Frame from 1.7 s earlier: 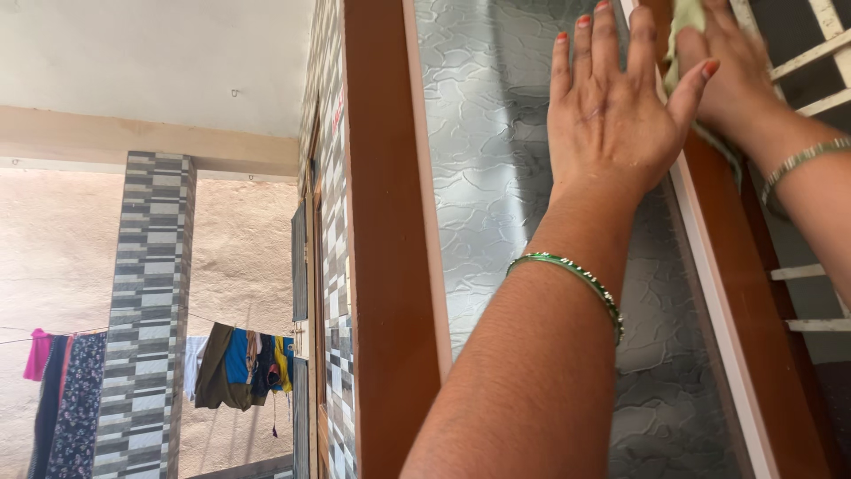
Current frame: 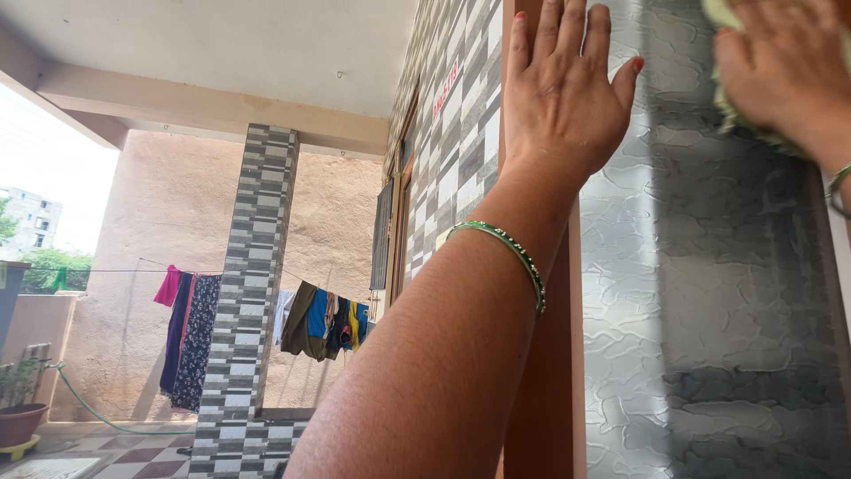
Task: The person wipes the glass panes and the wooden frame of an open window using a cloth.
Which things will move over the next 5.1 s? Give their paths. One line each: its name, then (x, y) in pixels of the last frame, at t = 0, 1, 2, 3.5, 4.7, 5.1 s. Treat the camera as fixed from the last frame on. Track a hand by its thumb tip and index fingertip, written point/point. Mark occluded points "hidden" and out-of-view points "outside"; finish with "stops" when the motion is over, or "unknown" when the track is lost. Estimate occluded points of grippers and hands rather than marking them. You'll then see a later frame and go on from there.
light green cloth: (751, 73) (651, 65) (672, 183) (784, 97) (766, 116) (816, 119)
wooden window shutter with frosted glass: (691, 239) (653, 232) (712, 198) (700, 193) (696, 157) (678, 172)
left hand: (634, 59)/(594, 2) (602, 35)/outside (579, 79)/(526, 23) (566, 100)/(540, 11) (563, 159)/(540, 71) (558, 169)/(534, 84)
right hand: (723, 33)/outside outside (598, 178)/(593, 99) (692, 75)/(710, 17) (727, 121)/(740, 51) (759, 74)/(785, 52)

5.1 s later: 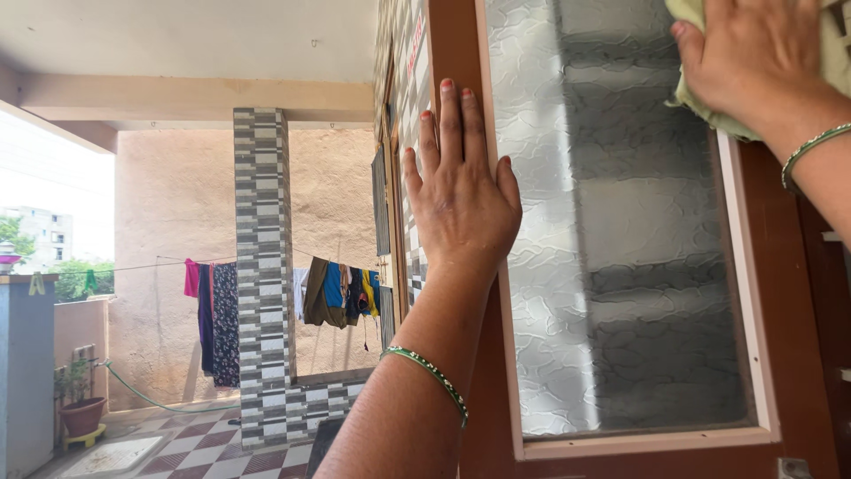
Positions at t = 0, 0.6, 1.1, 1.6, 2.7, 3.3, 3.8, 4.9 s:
light green cloth: (745, 67) (627, 263) (589, 237) (471, 169) (598, 172) (687, 236) hidden (493, 384)
wooden window shutter with frosted glass: (605, 153) (593, 159) (607, 173) (566, 159) (590, 158) (584, 165) (586, 161) (633, 200)
left hand: (500, 163)/(463, 90) (486, 185)/(446, 119) (485, 204)/(465, 141) (412, 202)/(372, 141) (477, 189)/(437, 130) (467, 190)/(434, 124) (467, 196)/(437, 128) (532, 310)/(435, 239)
right hand: (686, 30)/(711, 1) (586, 275)/(556, 207) (531, 247)/(510, 176) (434, 199)/(410, 125) (565, 187)/(549, 110) (654, 237)/(657, 154) unknown

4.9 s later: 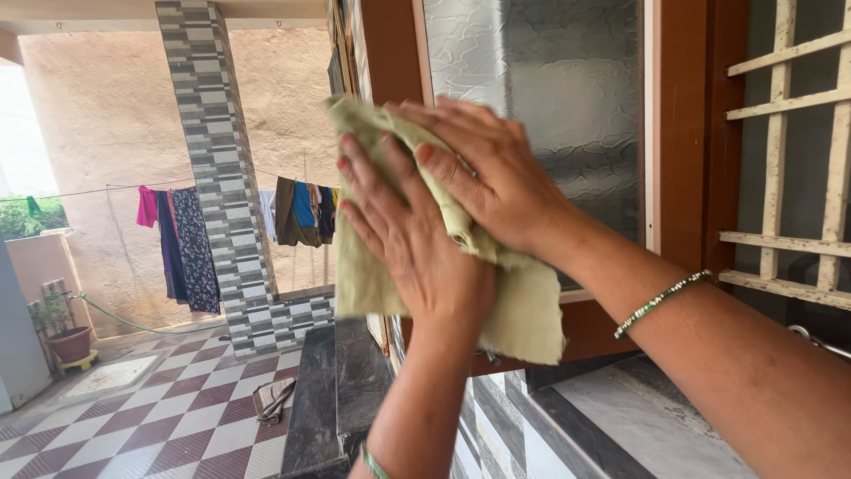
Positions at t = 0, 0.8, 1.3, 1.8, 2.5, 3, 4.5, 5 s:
light green cloth: (439, 246) (445, 177) (445, 229) (463, 266) (542, 224) (548, 232) (686, 22) (659, 138)
wooden window shutter with frosted glass: (539, 80) (547, 104) (540, 123) (551, 118) (571, 110) (567, 106) (564, 74) (564, 74)
left hand: (466, 186)/(380, 132) (453, 139)/(427, 63) (470, 208)/(458, 142) (513, 276)/(486, 184) (592, 236)/(611, 161) (575, 206)/(580, 135) outside (713, 103)/(723, 42)
right hand: (432, 160)/(406, 113) (561, 152)/(544, 104) (646, 128)/(658, 95) unknown

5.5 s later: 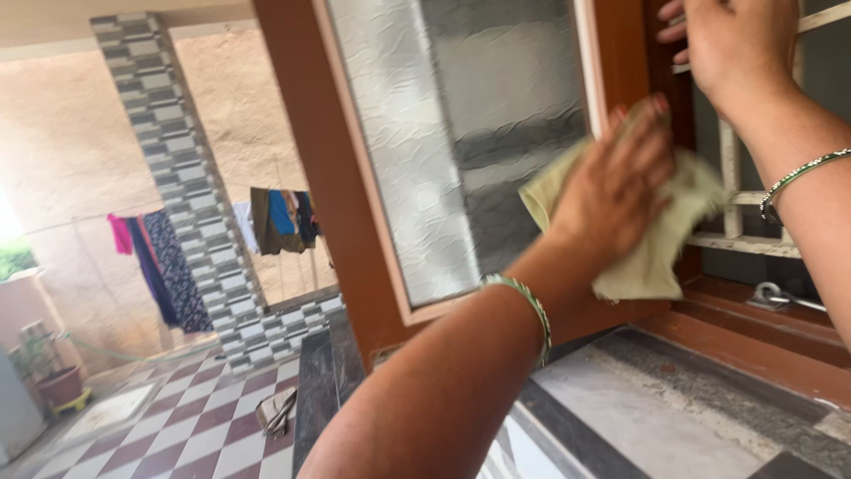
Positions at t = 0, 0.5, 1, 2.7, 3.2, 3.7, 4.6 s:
light green cloth: (638, 220) (634, 144) (611, 311) (470, 313) (419, 291) (406, 355) (348, 326)
wooden window shutter with frosted glass: (465, 80) (465, 80) (465, 80) hidden (464, 134) (408, 131) (233, 141)
left hand: (668, 203)/(671, 148) (671, 111)/(668, 36) (637, 315)/(681, 270) (466, 334)/(473, 260) (412, 301)/(380, 229) (393, 362)/(359, 293) (353, 365)/(311, 276)
right hand: outside/(672, 1) (696, 25)/(678, 36) (667, 58)/(675, 49) unknown

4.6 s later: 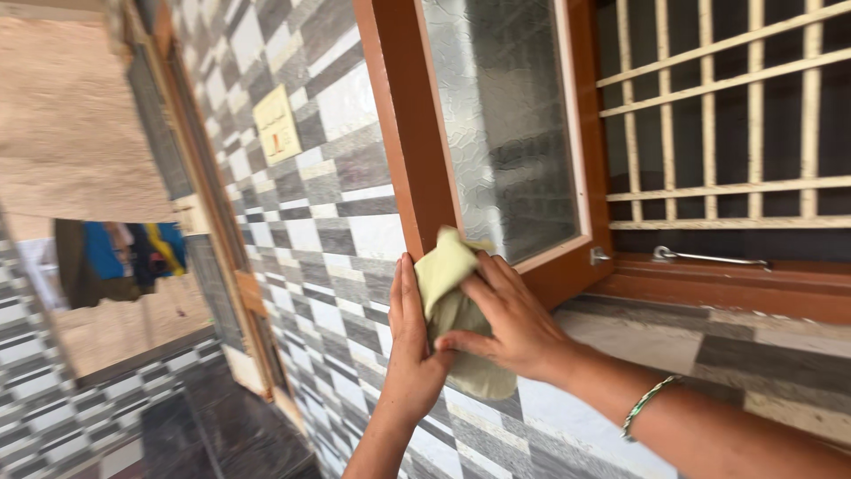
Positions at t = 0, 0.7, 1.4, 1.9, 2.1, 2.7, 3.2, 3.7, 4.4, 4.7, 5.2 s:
light green cloth: (459, 299) (483, 295) (497, 301) (519, 288) (528, 293) (587, 245) (600, 251) (594, 279) (507, 294) (516, 291) (482, 323)
wooden window shutter with frosted glass: (503, 93) (471, 110) (476, 104) (482, 119) (477, 119) (486, 140) (496, 156) (504, 178) (508, 185) (507, 182) (505, 193)
left hand: (447, 344)/(402, 258) (427, 273)/(419, 281) (430, 285)/(418, 297) (430, 285)/(420, 298) (430, 286)/(422, 302) (430, 289)/(422, 302) (427, 290)/(421, 301) (431, 294)/(425, 305) stops
right hand: (436, 342)/(449, 286) (486, 305)/(493, 277) (507, 299)/(497, 291) (518, 297)/(515, 286) (520, 282)/(543, 256) (565, 236)/(603, 225) (573, 235)/(607, 233) (588, 286)/(590, 262) (517, 311)/(501, 285) (516, 314)/(498, 296) (511, 331)/(493, 317)

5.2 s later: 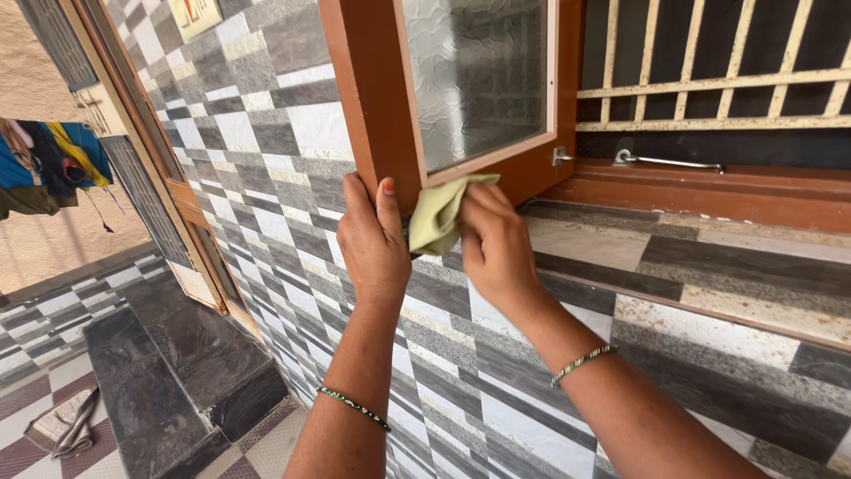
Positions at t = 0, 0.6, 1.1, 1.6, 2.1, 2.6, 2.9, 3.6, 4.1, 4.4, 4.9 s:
light green cloth: (443, 210) (503, 160) (504, 206) (435, 257) (489, 208) (521, 209) (541, 185) (549, 155) (627, 99) outside outside
wooden window shutter with frosted glass: (472, 60) (467, 67) (462, 60) (468, 104) (459, 92) (456, 60) (452, 56) (443, 6) outside outside outside
left hand: (385, 177)/(376, 195) (384, 182)/(374, 200) (379, 183)/(371, 202) (384, 188)/(371, 199) (379, 188)/(370, 202) (381, 182)/(370, 194) (385, 180)/(377, 194) (384, 174)/(372, 186) (539, 181)/(500, 173) (736, 127)/(687, 135) outside
right hand: (472, 218)/(455, 203) (485, 186)/(497, 150) (468, 231)/(485, 201) (421, 276)/(422, 245) (483, 223)/(478, 207) (502, 171)/(521, 182) (542, 136)/(549, 154) (535, 125)/(546, 133) (675, 57)/(659, 55) (763, 111)/(725, 101) outside

